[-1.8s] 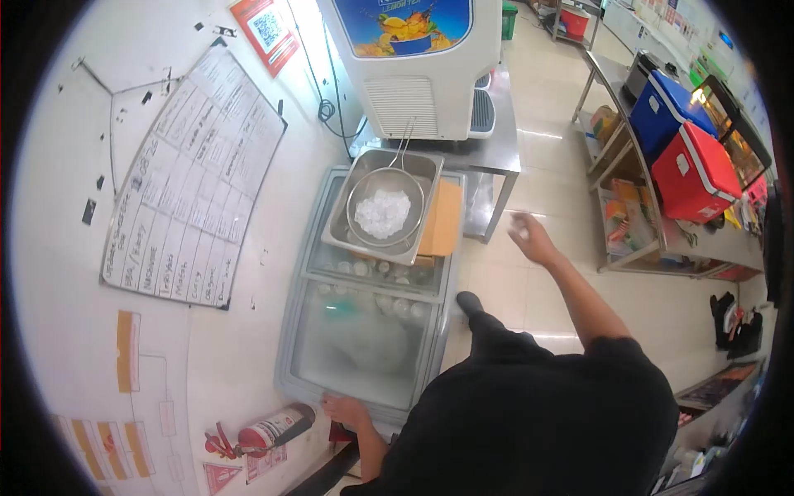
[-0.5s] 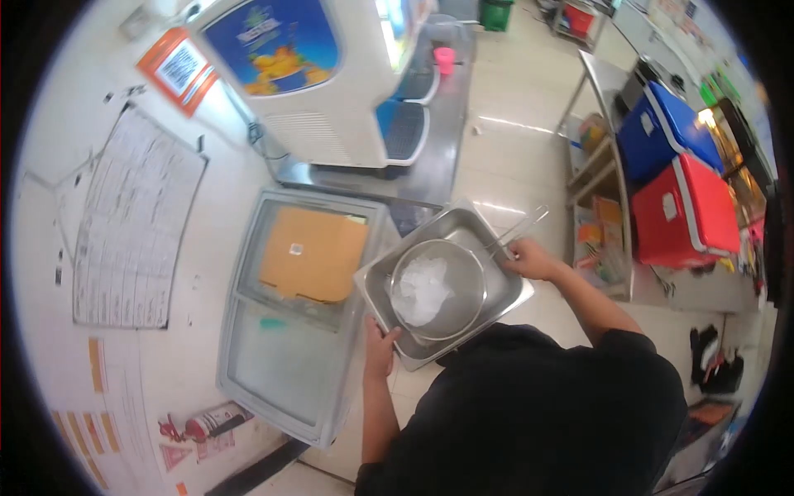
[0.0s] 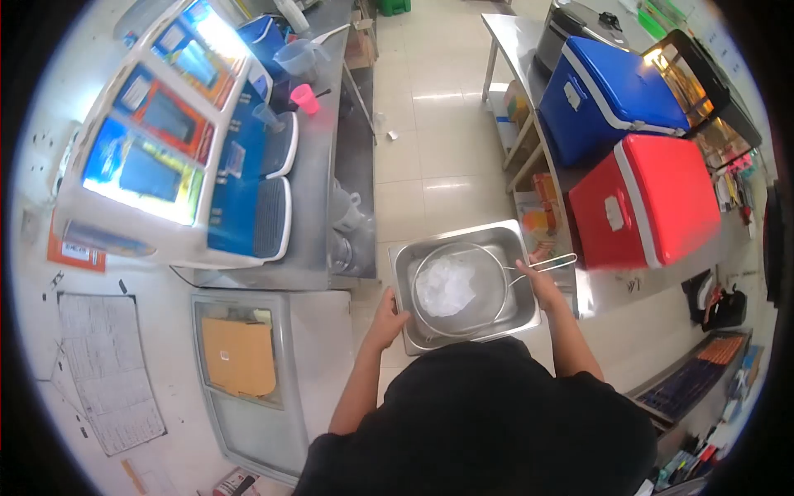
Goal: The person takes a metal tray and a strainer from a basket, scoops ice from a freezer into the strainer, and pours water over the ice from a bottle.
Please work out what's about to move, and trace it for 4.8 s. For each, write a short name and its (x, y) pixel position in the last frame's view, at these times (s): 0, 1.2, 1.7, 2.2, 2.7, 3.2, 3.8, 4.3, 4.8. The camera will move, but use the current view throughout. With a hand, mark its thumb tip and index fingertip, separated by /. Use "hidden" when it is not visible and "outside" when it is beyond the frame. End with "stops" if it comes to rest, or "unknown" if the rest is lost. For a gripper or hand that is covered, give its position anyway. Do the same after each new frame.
rectangular metal tray: (465, 286) (421, 155) (406, 142) (409, 142) (411, 142) (408, 144) (405, 147) (412, 149) (413, 150)
wire strainer with ice: (460, 289) (423, 156) (407, 141) (408, 141) (409, 142) (407, 144) (403, 149) (411, 150) (411, 149)
clear plastic measuring jug: (349, 208) (338, 199) (340, 201) (349, 155) (347, 141) stops
clear ribbed water bottle: (340, 252) (340, 252) (340, 252) (340, 252) (340, 252) (322, 223) (323, 170) stops
left hand: (408, 315)/(407, 293) (347, 206)/(343, 216) (349, 206)/(336, 213) (351, 156)/(344, 164) (359, 185)/(350, 185) (317, 213)/(303, 226) (322, 157)/(301, 169) (425, 210)/(427, 208) (432, 211)/(432, 213)
right hand: (518, 260)/(525, 257) (454, 151)/(450, 156) (436, 143)/(432, 145) (435, 141)/(431, 143) (436, 142)/(433, 143) (432, 142)/(429, 144) (428, 145)/(424, 146) (432, 147)/(432, 146) (431, 146)/(431, 146)

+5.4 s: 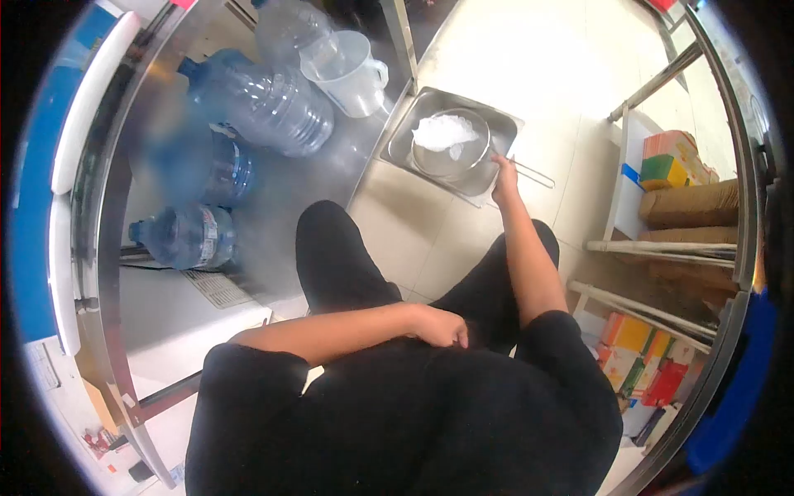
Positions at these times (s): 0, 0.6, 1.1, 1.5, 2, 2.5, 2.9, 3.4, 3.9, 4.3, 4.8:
rectangular metal tray: (453, 146) (447, 147) (438, 154) (436, 170) (436, 169) (426, 166) (423, 167) (400, 169) (382, 179) (390, 176) (397, 170)
wire strainer with ice: (450, 144) (443, 145) (435, 154) (434, 169) (435, 167) (424, 164) (421, 167) (397, 169) (376, 180) (386, 175) (392, 167)
blue water bottle with label: (189, 237) (189, 237) (189, 237) (190, 226) (188, 227) (194, 233) (200, 250) (212, 245) (207, 250) (207, 251) (215, 250)
left hand: (454, 354)/(460, 348) (436, 302)/(428, 301) (151, 237)/(150, 240) (143, 230)/(141, 233) (144, 235)/(140, 234) (145, 217)/(138, 240) (151, 244)/(135, 252) (152, 224)/(145, 255) (151, 231)/(139, 240) (145, 228)/(133, 236) (149, 234)/(142, 238)
right hand: (493, 158)/(500, 154) (492, 156)/(491, 153) (489, 164)/(487, 161) (489, 182)/(483, 184) (488, 182)/(483, 182) (479, 178)/(473, 177) (478, 178)/(472, 177) (454, 172)/(451, 166) (430, 174)/(428, 172) (441, 174)/(439, 163) (449, 169)/(445, 168)

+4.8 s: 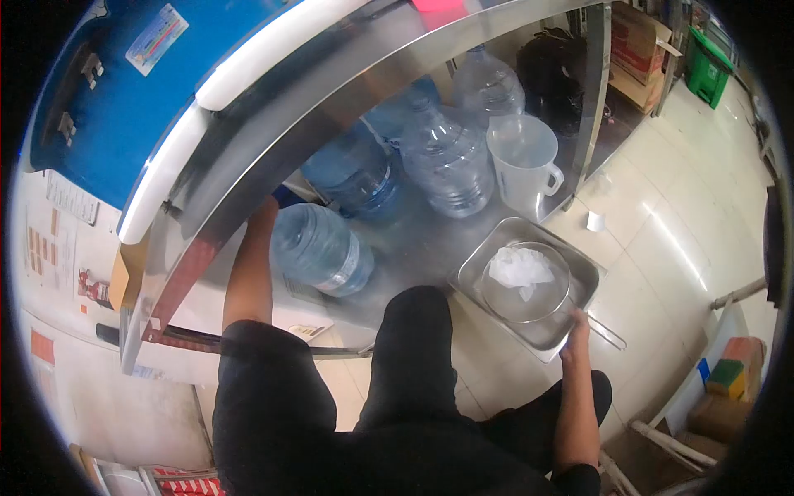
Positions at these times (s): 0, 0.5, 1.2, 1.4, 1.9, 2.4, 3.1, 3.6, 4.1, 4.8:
rectangular metal tray: (528, 286) (521, 286) (513, 283) (506, 280) (505, 267) (506, 265) (518, 271) stops
wire strainer with ice: (526, 281) (518, 281) (510, 280) (504, 276) (503, 265) (506, 265) (515, 271) stops
blue water bottle with label: (323, 250) (322, 253) (325, 251) (332, 247) (357, 238) (396, 234) (404, 235) (403, 234) (404, 234) (398, 232)
left hand: (270, 196)/(261, 194) (341, 178)/(323, 166) (289, 216)/(271, 209) (305, 211)/(286, 201) (367, 209)/(363, 190) (458, 248)/(465, 225) (472, 257)/(484, 235) stops
right hand: (573, 311)/(568, 306) (567, 308)/(563, 305) (557, 304)/(559, 294) (549, 296)/(556, 282) (546, 285)/(551, 277) (542, 287)/(552, 279) (555, 289)/(558, 283) (552, 289)/(559, 282) (557, 281)/(565, 285) (557, 281)/(565, 285)

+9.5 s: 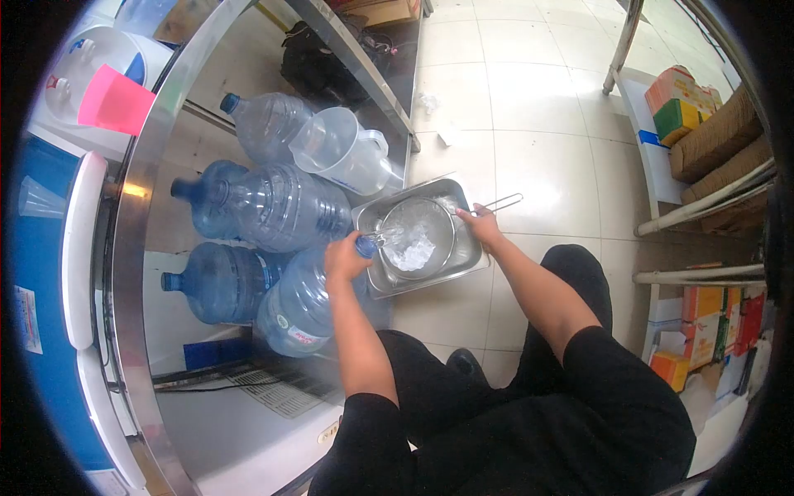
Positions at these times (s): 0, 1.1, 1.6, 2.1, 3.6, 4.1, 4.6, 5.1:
rectangular metal tray: (419, 236) (406, 240) (405, 238) (410, 238) (418, 234) (411, 239) (399, 250) (397, 253)
wire strainer with ice: (417, 238) (402, 240) (402, 240) (406, 240) (414, 238) (408, 241) (395, 252) (394, 252)
blue water bottle with label: (303, 300) (300, 307) (300, 306) (301, 302) (304, 300) (300, 303) (292, 316) (267, 344)
left hand: (370, 263)/(360, 234) (356, 270)/(343, 246) (355, 266)/(343, 244) (362, 264)/(352, 240) (370, 259)/(362, 235) (362, 263)/(352, 240) (314, 285)/(298, 267) (224, 337)/(204, 337)
right hand: (456, 212)/(472, 207) (442, 217)/(449, 215) (439, 215)/(454, 209) (444, 213)/(452, 209) (450, 206)/(461, 203) (445, 212)/(452, 210) (434, 225)/(437, 224) (431, 225)/(435, 224)

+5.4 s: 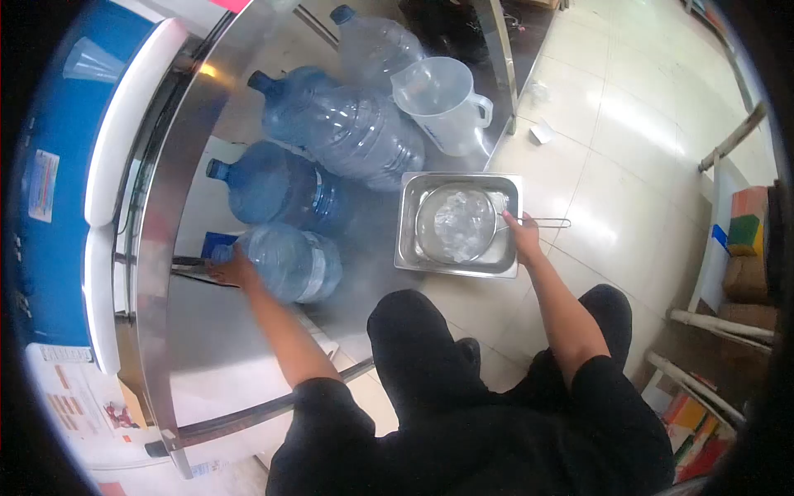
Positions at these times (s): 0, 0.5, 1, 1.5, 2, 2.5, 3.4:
rectangular metal tray: (459, 226) (461, 222) (474, 228) (666, 240) hidden hidden hidden
wire strainer with ice: (455, 223) (457, 222) (470, 228) (660, 245) hidden hidden hidden
left hand: (232, 243)/(210, 252) (395, 206)/(402, 215) (405, 210)/(409, 225) (496, 156)/(485, 209) unknown
right hand: (506, 214)/(507, 213) (505, 215)/(509, 215) (528, 223)/(530, 224) (753, 270)/(736, 274) unknown

